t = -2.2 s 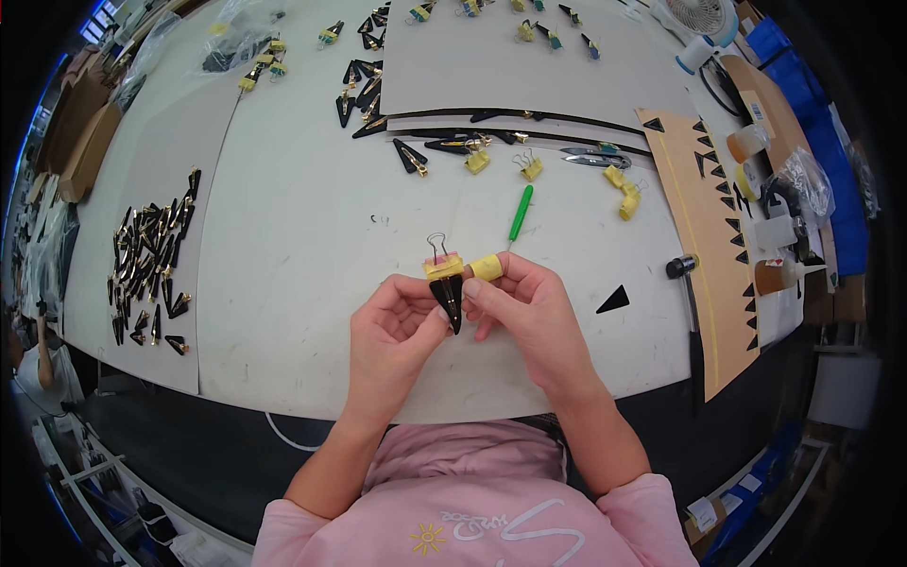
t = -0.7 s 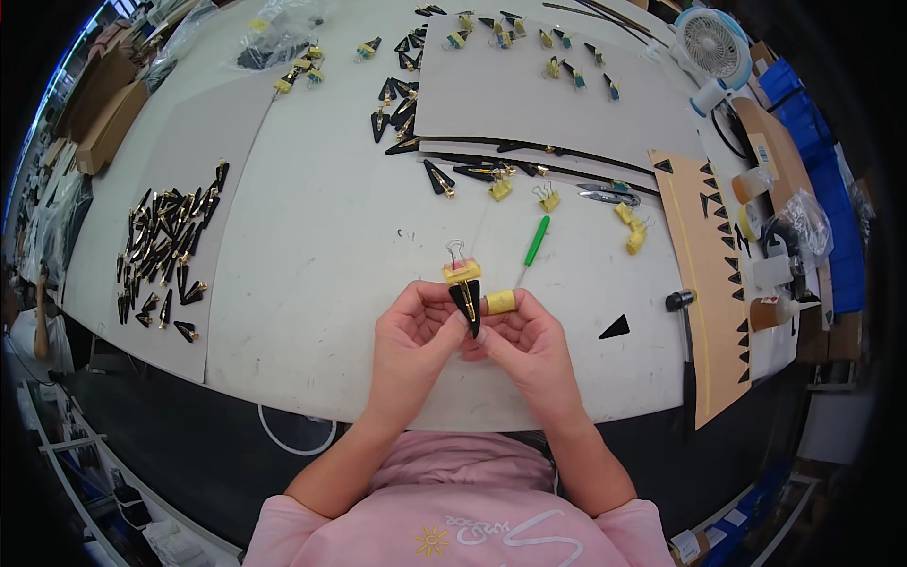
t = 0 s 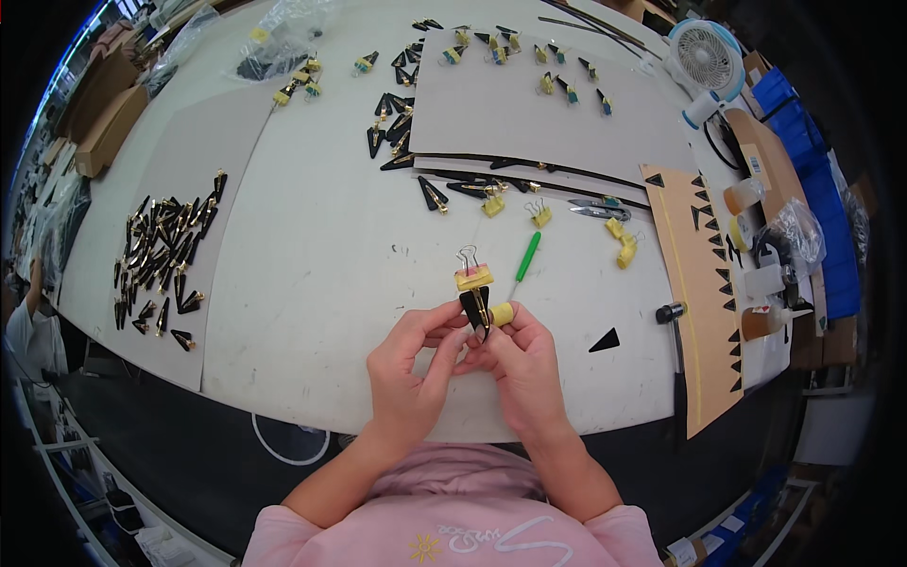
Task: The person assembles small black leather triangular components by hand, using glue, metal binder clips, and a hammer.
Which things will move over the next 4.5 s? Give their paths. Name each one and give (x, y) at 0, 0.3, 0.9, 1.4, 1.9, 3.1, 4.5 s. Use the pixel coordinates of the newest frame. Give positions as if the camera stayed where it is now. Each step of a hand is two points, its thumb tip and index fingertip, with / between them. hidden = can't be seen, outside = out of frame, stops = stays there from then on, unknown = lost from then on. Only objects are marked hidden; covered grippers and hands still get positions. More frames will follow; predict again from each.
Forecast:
black leather triangular piece with gold hardware: (476, 308) (474, 317) (475, 315) (472, 315) (475, 310) (471, 316) (473, 350)
left hand: (458, 332)/(455, 309) (443, 312)/(453, 301) (458, 306)/(459, 298) (459, 308)/(466, 293) (460, 311)/(465, 292) (450, 312)/(460, 296) (441, 343)/(465, 328)
right hand: (481, 329)/(476, 319) (484, 330)/(479, 324) (480, 331)/(480, 327) (476, 333)/(477, 329) (476, 329)/(477, 322) (474, 331)/(477, 325) (493, 353)/(502, 343)

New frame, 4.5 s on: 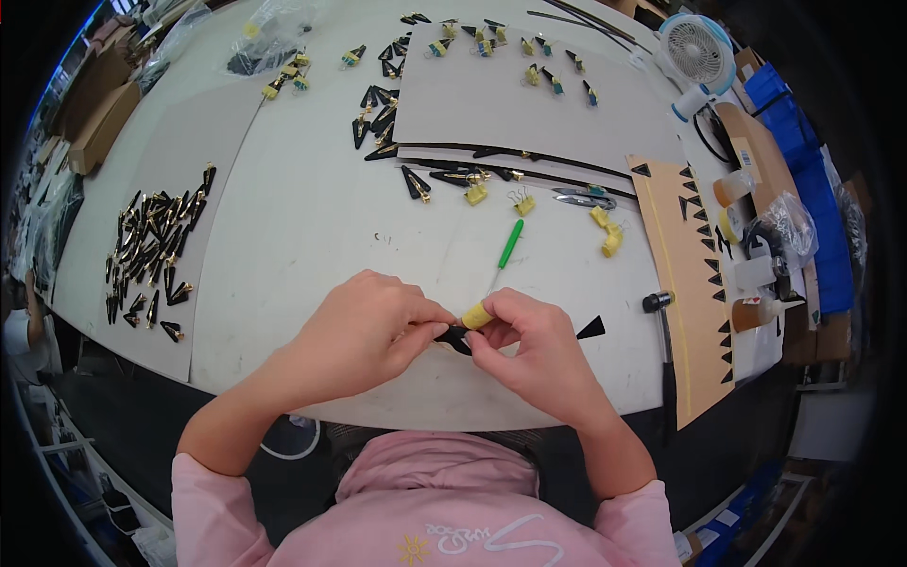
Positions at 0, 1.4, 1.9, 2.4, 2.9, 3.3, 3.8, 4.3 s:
black leather triangular piece with gold hardware: (455, 337) (484, 306) (483, 300) (479, 297) (486, 297) (480, 295) (475, 302) (469, 296)
pink binder clip with yellow padding: hidden (475, 338) (471, 334) (465, 330) (471, 332) (465, 327) (462, 337) (457, 332)
left hand: (423, 330)/(446, 315) (466, 305)/(479, 309) (473, 311)/(472, 311) (466, 301)/(460, 310) (469, 304)/(481, 309) (463, 307)/(461, 306) (471, 313)/(473, 309) (468, 301)/(468, 299)
right hand: (475, 340)/(484, 330) (496, 273)/(485, 271) (491, 270)/(483, 268) (488, 268)/(479, 264) (498, 269)/(490, 263) (493, 271)/(486, 264) (486, 281)/(479, 275) (489, 274)/(478, 268)

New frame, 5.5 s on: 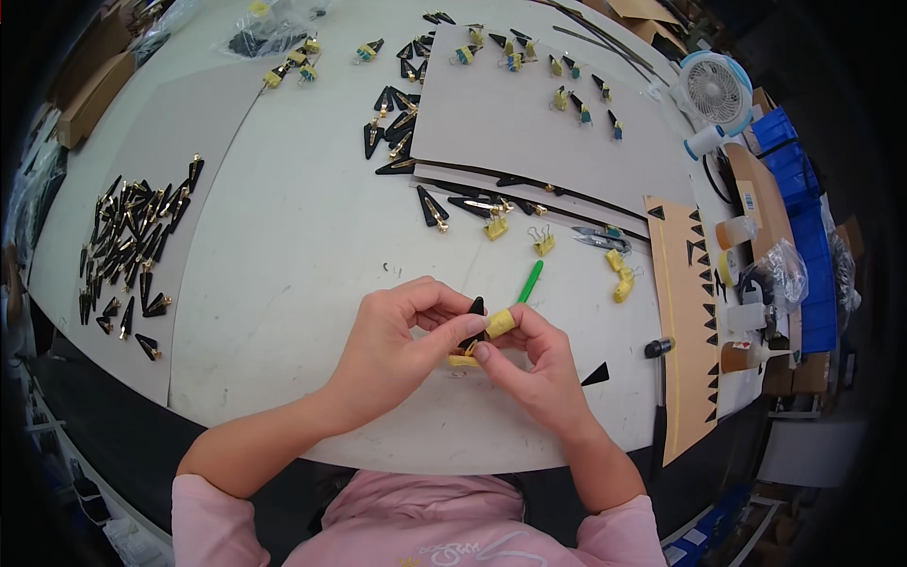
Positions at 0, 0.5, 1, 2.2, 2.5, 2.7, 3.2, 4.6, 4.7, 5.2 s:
black leather triangular piece with gold hardware: (473, 326) (471, 328) (471, 331) (465, 339) (472, 327) (480, 313) (481, 323) (488, 328) (486, 325) (495, 322)
pink binder clip with yellow padding: (463, 363) (462, 364) (462, 369) (463, 376) (468, 365) (472, 356) (469, 363) (472, 358) (469, 357) (479, 350)
left hand: (475, 326)/(475, 317) (474, 323)/(473, 317) (478, 322)/(477, 316) (471, 307)/(471, 315) (464, 303)/(473, 311) (471, 327)/(474, 326) (472, 335)/(469, 333) (466, 336)/(465, 333) (468, 332)/(465, 331) (473, 326)/(482, 330)
right hand: (479, 348)/(483, 338) (477, 352)/(483, 340) (479, 355)/(484, 342) (473, 362)/(482, 348) (480, 353)/(489, 341) (487, 344)/(494, 332) (499, 320)/(490, 317) (488, 315)/(490, 308) (491, 312)/(491, 307) (506, 306)/(504, 297)

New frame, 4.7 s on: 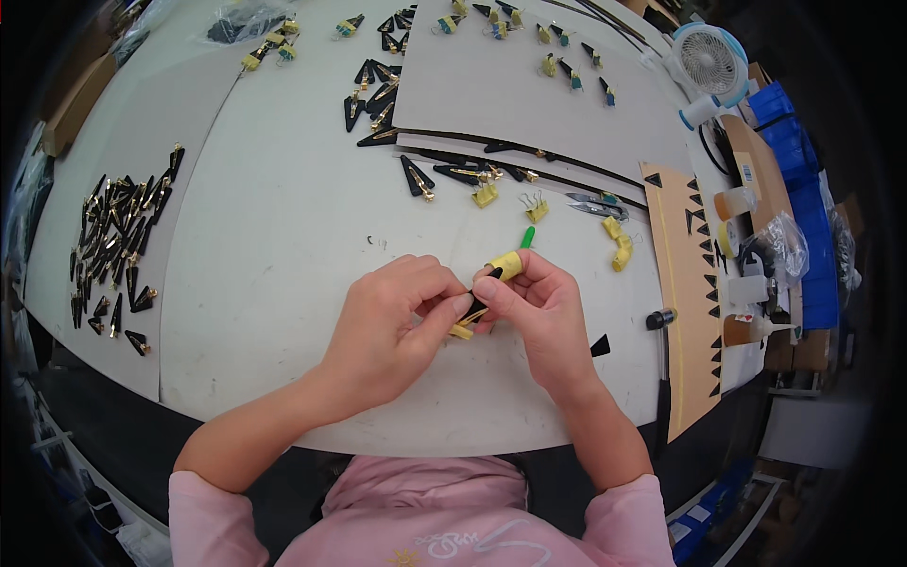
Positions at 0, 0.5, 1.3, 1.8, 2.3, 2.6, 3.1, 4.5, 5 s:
black leather triangular piece with gold hardware: (478, 299) (487, 295) (475, 317) (465, 289) (448, 306) (445, 301) (464, 276) (463, 297) (456, 291)
left hand: (459, 307)/(455, 306) (463, 300)/(474, 304) (474, 314)/(467, 320) (461, 279)/(457, 297) (457, 268)/(454, 280) (450, 266)/(447, 284) (450, 294)/(452, 294) (453, 310)/(449, 314) (448, 302)/(447, 308)
right hand: (482, 285)/(483, 280) (497, 278)/(496, 268) (485, 277)/(486, 282) (482, 284)/(481, 281) (460, 313)/(466, 313) (452, 316)/(460, 316) (477, 291)/(480, 297) (485, 282)/(466, 292) (479, 294)/(469, 302)

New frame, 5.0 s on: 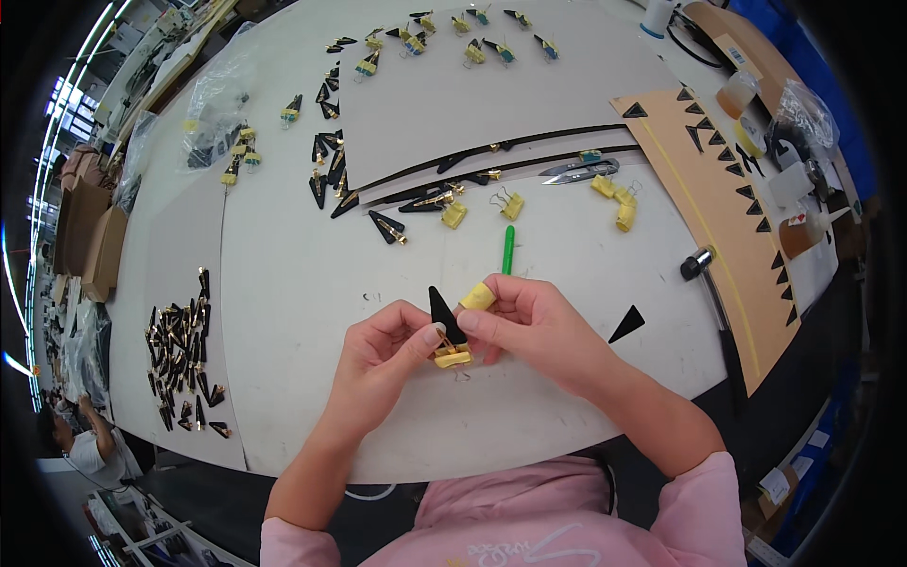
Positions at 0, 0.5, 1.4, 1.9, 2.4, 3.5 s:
black leather triangular piece with gold hardware: (444, 318) (429, 302) (454, 295) (444, 295) (439, 290) (436, 299)
pink binder clip with yellow padding: (452, 359) (440, 343) (459, 335) (459, 336) (454, 330) (453, 338)
left hand: (437, 331)/(443, 335) (420, 315)/(427, 320) (426, 310)/(446, 319) (440, 320)/(443, 322) (434, 312)/(437, 318) (436, 315)/(439, 326)
right hand: (463, 315)/(463, 323) (461, 317)/(457, 320) (471, 315)/(470, 314) (466, 309)/(467, 310) (474, 299)/(462, 299) (460, 308)/(467, 318)

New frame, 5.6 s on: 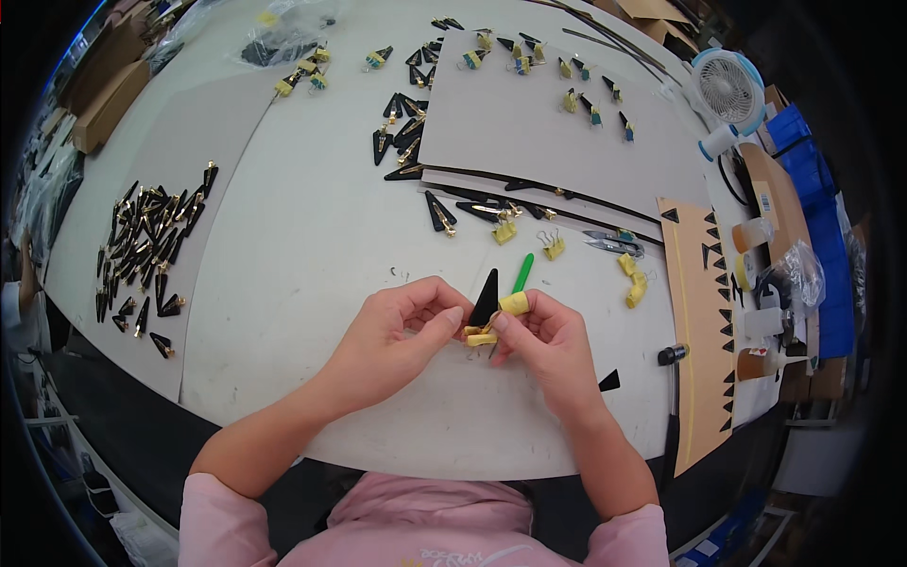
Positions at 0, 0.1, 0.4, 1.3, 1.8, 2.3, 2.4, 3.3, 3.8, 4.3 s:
black leather triangular piece with gold hardware: (485, 301) (481, 300) (485, 304) (471, 317) (462, 319) (432, 284) (436, 282) (468, 404) (419, 421) (471, 395)
pink binder clip with yellow padding: (480, 339) (478, 339) (470, 342) (456, 354) (447, 357) (439, 329) (450, 328) (507, 422) (529, 432) (618, 319)
left hand: (462, 313)/(467, 317) (465, 326)/(465, 323) (461, 326)/(462, 320) (470, 323)/(466, 320) (468, 311)/(469, 312) (417, 250)/(429, 256) (412, 249)/(426, 251) (471, 416)/(462, 414) (415, 419)/(411, 425) (446, 399)/(463, 402)
right hand: (496, 316)/(491, 314) (493, 319)/(488, 316) (489, 324)/(491, 320) (478, 335)/(480, 327) (468, 339)/(474, 336) (453, 343)/(459, 324) (449, 356)/(455, 332) (508, 428)/(513, 433) (541, 434)/(544, 434) (512, 401)/(521, 372)

